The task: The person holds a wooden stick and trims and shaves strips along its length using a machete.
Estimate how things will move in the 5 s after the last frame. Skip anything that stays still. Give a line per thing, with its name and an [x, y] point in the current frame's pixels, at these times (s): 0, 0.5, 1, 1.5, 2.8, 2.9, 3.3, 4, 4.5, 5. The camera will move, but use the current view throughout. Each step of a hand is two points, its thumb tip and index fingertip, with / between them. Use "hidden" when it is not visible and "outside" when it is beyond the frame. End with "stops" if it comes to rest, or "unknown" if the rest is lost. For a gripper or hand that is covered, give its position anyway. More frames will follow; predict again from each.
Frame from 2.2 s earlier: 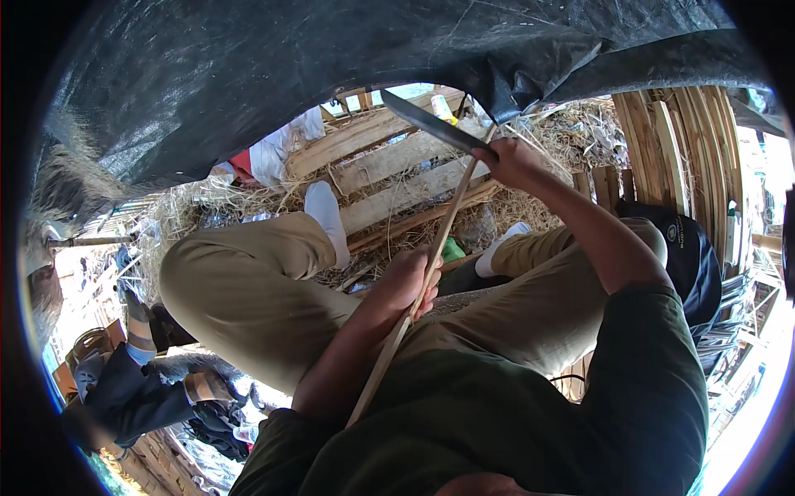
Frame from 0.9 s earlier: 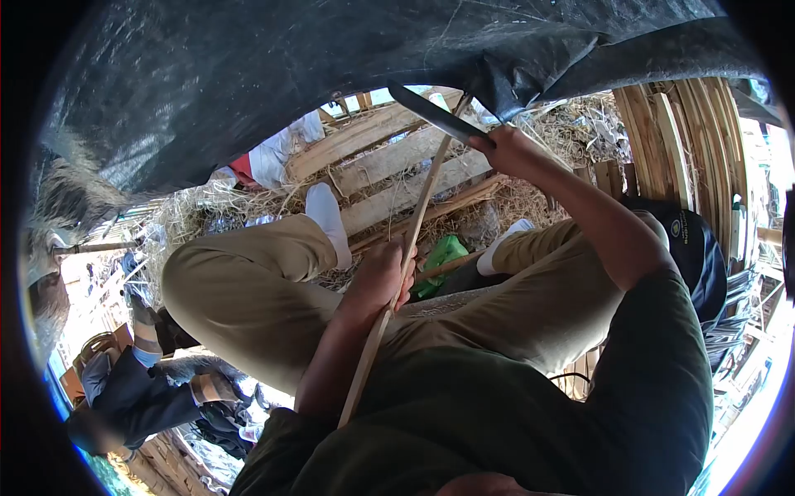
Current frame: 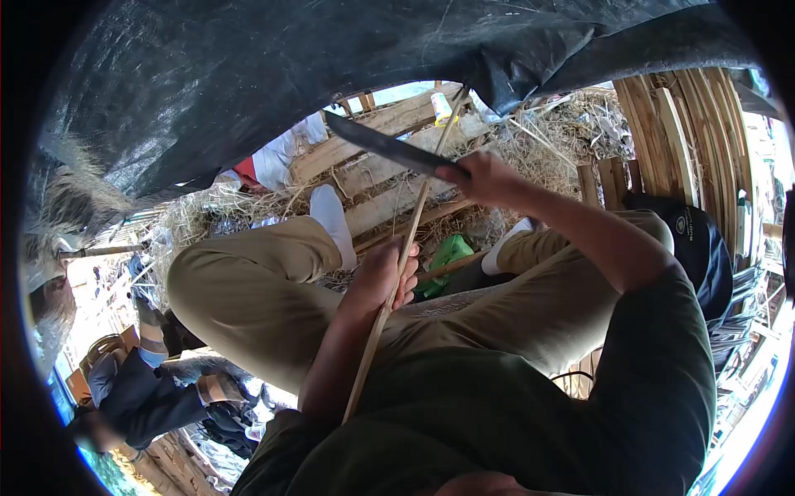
long thin wooden stick: [404, 254] [399, 251] [399, 254] [401, 248] [407, 250] [407, 246] [409, 249] [412, 253] [412, 263] [411, 275]
machete with a dark handle: [420, 160] [448, 134] [409, 169] [443, 136] [400, 201] [414, 188] [413, 210] [434, 247] [450, 213] [416, 245]
left hand: [412, 247]/[414, 262] [407, 234]/[409, 250] [407, 238]/[410, 254] [407, 239]/[411, 253] [403, 239]/[414, 246] [402, 236]/[412, 246] [406, 236]/[414, 256] [419, 226]/[437, 228] [418, 226]/[432, 247] [412, 234]/[438, 235]
right hand: [444, 170]/[464, 184] [455, 142]/[473, 161] [437, 179]/[450, 180] [453, 145]/[474, 159] [433, 220]/[431, 202] [445, 207]/[440, 183] [419, 232]/[447, 240] [446, 254]/[489, 293] [452, 233]/[476, 259] [427, 302]/[438, 270]

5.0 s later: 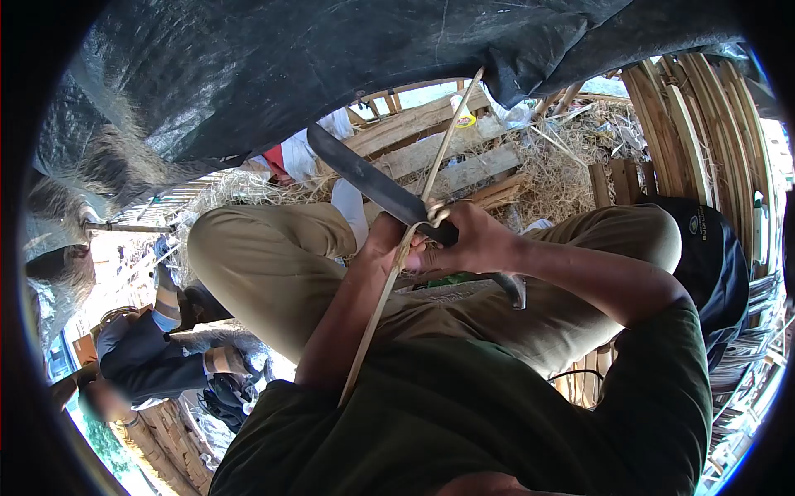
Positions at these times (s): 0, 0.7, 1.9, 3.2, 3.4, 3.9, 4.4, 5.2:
long thin wooden stick: [406, 242] [408, 243] [402, 240] [410, 226] [405, 216] stops
machete with a dark handle: [410, 210] [397, 226] [494, 94] [441, 131] [421, 147] [448, 121] [412, 146] [441, 123]
left hand: [409, 202]/[434, 207] [409, 208]/[425, 207] [415, 205]/[424, 209] [408, 220]/[413, 239] [405, 213]/[408, 233] [404, 208]/[405, 230] stops
right hand: [414, 260]/[432, 239] [410, 226]/[431, 263] [490, 127]/[516, 119] [454, 139]/[477, 146] [439, 157]/[462, 164] [461, 131]/[483, 147] [435, 156]/[459, 161] [456, 136]/[476, 143]

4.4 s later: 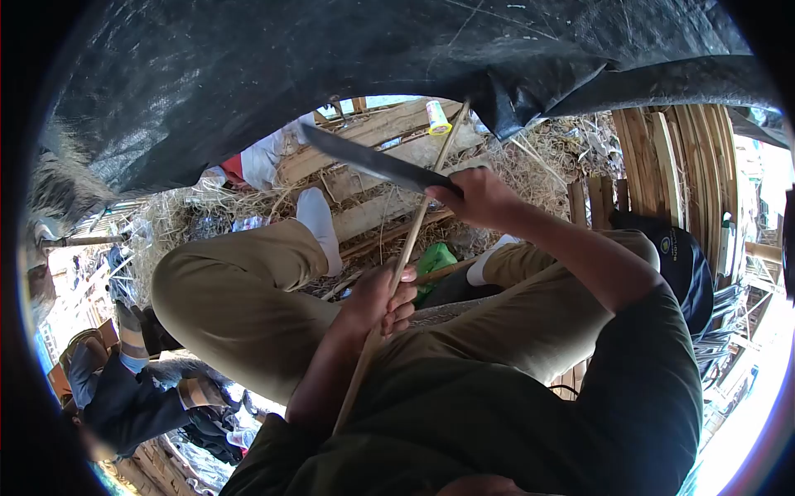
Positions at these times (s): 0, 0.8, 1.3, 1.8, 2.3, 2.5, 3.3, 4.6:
machete with a dark handle: [405, 174] [435, 146] [431, 153] [444, 139] [411, 171] [459, 132] [402, 187] [446, 144]
left hand: [405, 252]/[410, 276] [404, 253]/[408, 275] [385, 252]/[401, 277] [386, 262]/[399, 283] [387, 254]/[400, 283] [392, 259]/[406, 285] [404, 257]/[406, 275] [398, 251]/[412, 268]
right hand: [434, 189]/[454, 191] [453, 163]/[470, 169] [453, 175]/[468, 180] [458, 154]/[474, 160] [433, 192]/[445, 186] [468, 143]/[482, 161] [436, 190]/[451, 202] [458, 159]/[468, 171]

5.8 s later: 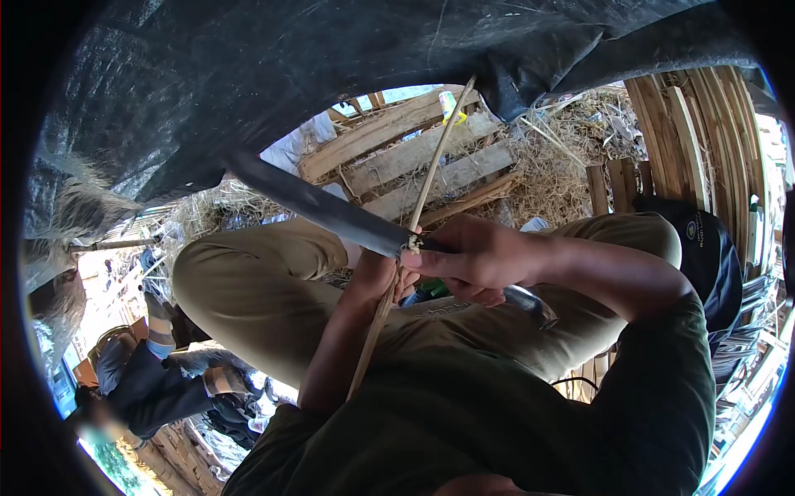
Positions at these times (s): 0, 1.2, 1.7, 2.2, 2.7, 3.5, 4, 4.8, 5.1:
long thin wooden stick: [409, 242] [396, 259] [393, 259] [394, 264] [392, 266] [389, 269] [394, 285] [382, 312] [387, 316]
machete with a dark handle: [388, 238] [404, 187] [411, 200] [387, 226] [424, 142] [411, 179] [416, 183] [430, 126] [465, 65]
left hand: [401, 230]/[408, 257] [402, 246]/[413, 256] [398, 248]/[409, 261] [399, 251]/[405, 270] [399, 254]/[400, 274] [398, 216]/[409, 238] [411, 231]/[418, 250] [390, 265]/[399, 288] [395, 266]/[409, 298]
right hand: [406, 261]/[447, 288] [463, 199]/[466, 192] [468, 200]/[466, 186] [419, 243]/[450, 233] [450, 159]/[490, 172] [471, 206]/[471, 187] [470, 194]/[474, 183] [468, 157]/[497, 155] [504, 98]/[533, 105]

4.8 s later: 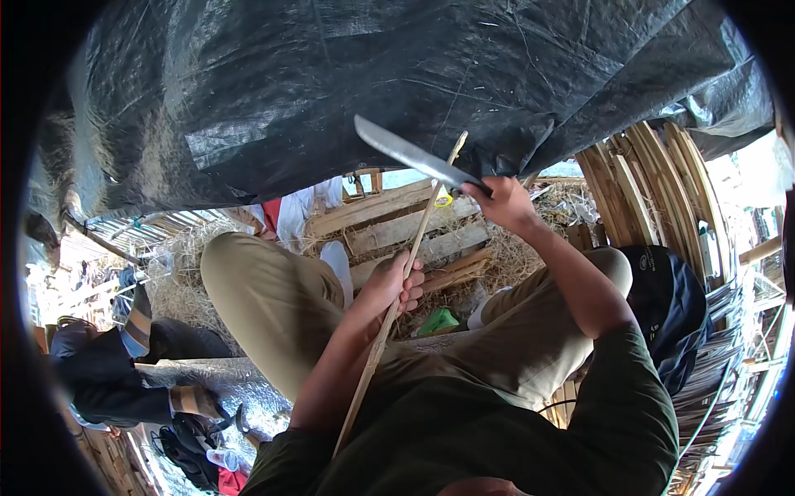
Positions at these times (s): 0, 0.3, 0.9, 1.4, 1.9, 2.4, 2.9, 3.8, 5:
long thin wooden stick: [400, 291] [403, 298] [412, 265] [412, 254] [411, 251] [403, 247] [399, 251] [412, 245] [410, 254]
machete with a dark handle: [442, 171] [465, 138] [449, 165] [414, 191] [439, 164] [408, 193] [404, 199] [447, 142] [424, 180]
left hand: [411, 252]/[416, 270] [414, 255]/[422, 281] [408, 256]/[411, 278] [408, 249]/[410, 271] [407, 246]/[414, 266] [399, 237]/[405, 260] [396, 242]/[403, 264] [402, 245]/[408, 269] [405, 252]/[408, 274]
right hand: [466, 188]/[482, 195] [487, 157]/[505, 166] [466, 179]/[481, 188] [440, 197]/[455, 206] [454, 175]/[470, 184] [437, 210]/[452, 215] [434, 204]/[448, 212] [469, 158]/[485, 163] [450, 190]/[466, 199]

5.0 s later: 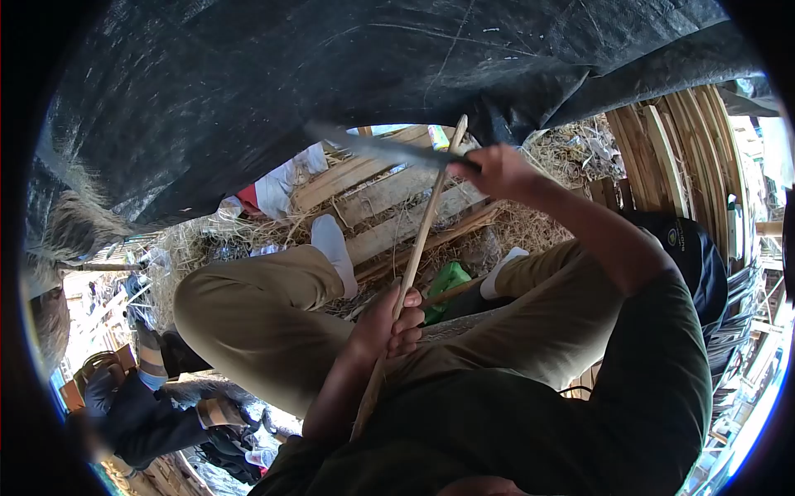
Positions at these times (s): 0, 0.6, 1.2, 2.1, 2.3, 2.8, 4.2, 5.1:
machete with a dark handle: [416, 155] [398, 198] [438, 144] [389, 229] [437, 155] [405, 207] [434, 155] [386, 234]
left hand: [400, 275]/[408, 307] [385, 268]/[393, 297] [388, 265]/[400, 298] [397, 274]/[407, 298] [394, 273]/[402, 297] [396, 276]/[405, 299] [386, 268]/[398, 296] [399, 272]/[408, 292]
right hand: [454, 169]/[474, 174] [434, 212]/[451, 214] [453, 167]/[475, 167] [430, 238]/[452, 231] [453, 172]/[475, 180] [435, 227]/[457, 217] [444, 191]/[463, 193] [424, 252]/[441, 241]

